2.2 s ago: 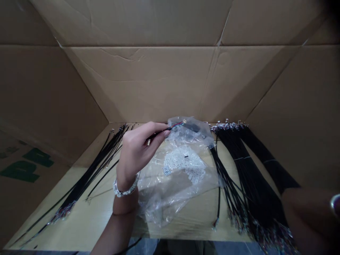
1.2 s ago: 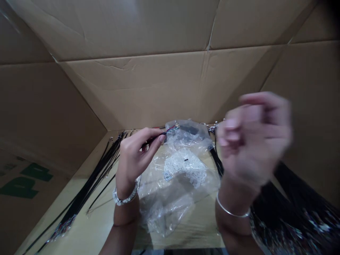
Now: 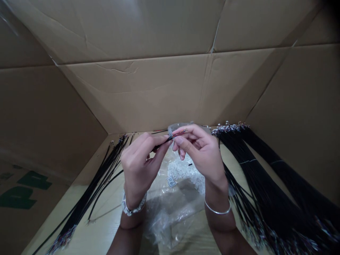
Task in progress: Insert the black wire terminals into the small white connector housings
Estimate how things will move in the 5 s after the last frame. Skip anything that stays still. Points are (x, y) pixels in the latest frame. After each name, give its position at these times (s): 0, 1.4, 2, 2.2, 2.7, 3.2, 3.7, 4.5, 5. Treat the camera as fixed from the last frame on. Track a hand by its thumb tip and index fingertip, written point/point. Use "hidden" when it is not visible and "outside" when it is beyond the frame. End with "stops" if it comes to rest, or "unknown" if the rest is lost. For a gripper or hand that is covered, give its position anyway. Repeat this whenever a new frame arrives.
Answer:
left hand: (169, 143)/(167, 143) (169, 143)/(170, 139) (170, 145)/(168, 143) (171, 145)/(169, 143) (172, 145)/(170, 144) (173, 147)/(172, 147) (171, 154)/(173, 161) (171, 140)/(172, 137) (170, 144)/(170, 138)

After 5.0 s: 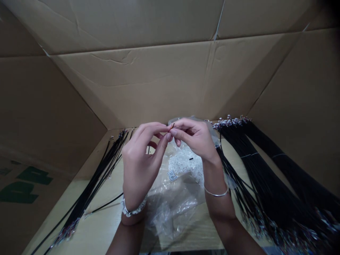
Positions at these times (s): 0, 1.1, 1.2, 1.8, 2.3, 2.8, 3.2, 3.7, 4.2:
black cable with colored wire ends: (165, 137) (165, 140) (164, 139) (166, 136) (165, 137) (167, 135) (167, 136) (167, 138) (165, 148)
left hand: (170, 137)/(171, 131) (167, 133)/(169, 131) (165, 131)/(167, 126) (171, 137)/(167, 131) (172, 138)/(173, 134) (173, 135)/(173, 134) (173, 133)/(171, 133) (173, 132)/(173, 129) (169, 135)/(172, 137)
right hand: (168, 133)/(167, 131) (172, 128)/(168, 128) (171, 130)/(168, 130) (169, 132)/(167, 132) (170, 131)/(171, 131) (171, 132)/(172, 130) (172, 131)/(174, 131) (170, 134)/(172, 132) (170, 137)/(172, 141)

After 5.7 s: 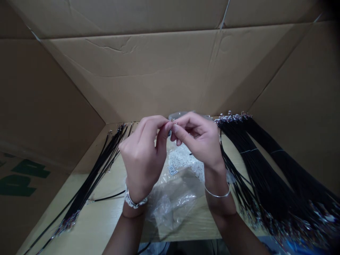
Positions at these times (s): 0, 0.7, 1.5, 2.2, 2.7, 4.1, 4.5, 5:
black cable with colored wire ends: (168, 135) (166, 129) (166, 128) (165, 128) (165, 128) (163, 127) (162, 127) (159, 126)
left hand: (170, 127)/(173, 126) (173, 123)/(166, 118) (170, 124)/(170, 116) (172, 127)/(178, 116) (179, 130)/(177, 122) (175, 128)/(172, 127) (174, 129)/(171, 126) (172, 126)/(169, 125)
right hand: (169, 131)/(172, 132) (170, 125)/(173, 126) (169, 126)/(169, 127) (171, 119)/(173, 120) (171, 123)/(172, 123) (172, 121)/(171, 121) (186, 110)/(187, 117) (185, 114)/(188, 119)

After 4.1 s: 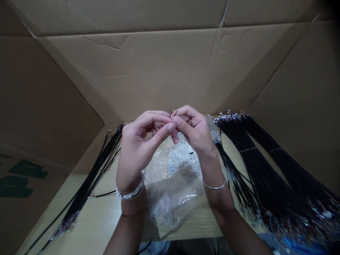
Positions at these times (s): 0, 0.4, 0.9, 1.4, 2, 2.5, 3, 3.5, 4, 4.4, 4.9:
black cable with colored wire ends: (165, 125) (163, 125) (160, 125) (158, 124) (158, 125) (158, 126) stops
small white connector housing: hidden hidden (184, 116) (180, 114) (181, 115) (176, 118) stops
left hand: (176, 126)/(174, 126) (176, 128)/(172, 125) (174, 125)/(170, 124) (171, 123)/(168, 123) (172, 123)/(169, 123) (170, 123)/(167, 125) stops
right hand: (173, 120)/(172, 120) (188, 109)/(188, 116) (186, 113)/(190, 118) (183, 113)/(179, 112) (181, 115)/(182, 112) (179, 117)/(176, 116) (179, 115)/(176, 116) (178, 115)/(176, 116) (178, 114)/(175, 116) (177, 115)/(174, 117) (176, 117)/(175, 117)

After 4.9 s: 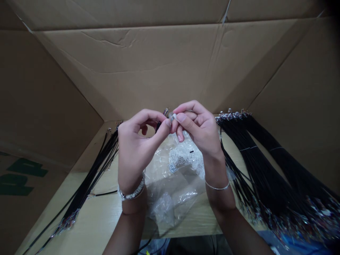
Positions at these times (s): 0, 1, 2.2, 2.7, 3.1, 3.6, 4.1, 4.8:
left hand: (172, 121)/(169, 124) (173, 121)/(168, 124) (174, 115)/(171, 118) (170, 115)/(168, 118) (169, 114)/(168, 118) (168, 117)/(167, 120) (171, 120)/(167, 122) (170, 120)/(167, 122)
right hand: (178, 115)/(176, 114) (177, 117)/(176, 115) (175, 115)/(176, 111) (172, 118)/(175, 112) (171, 119)/(175, 113) (172, 118)/(175, 113) (176, 114)/(179, 114) (175, 117)/(179, 115)

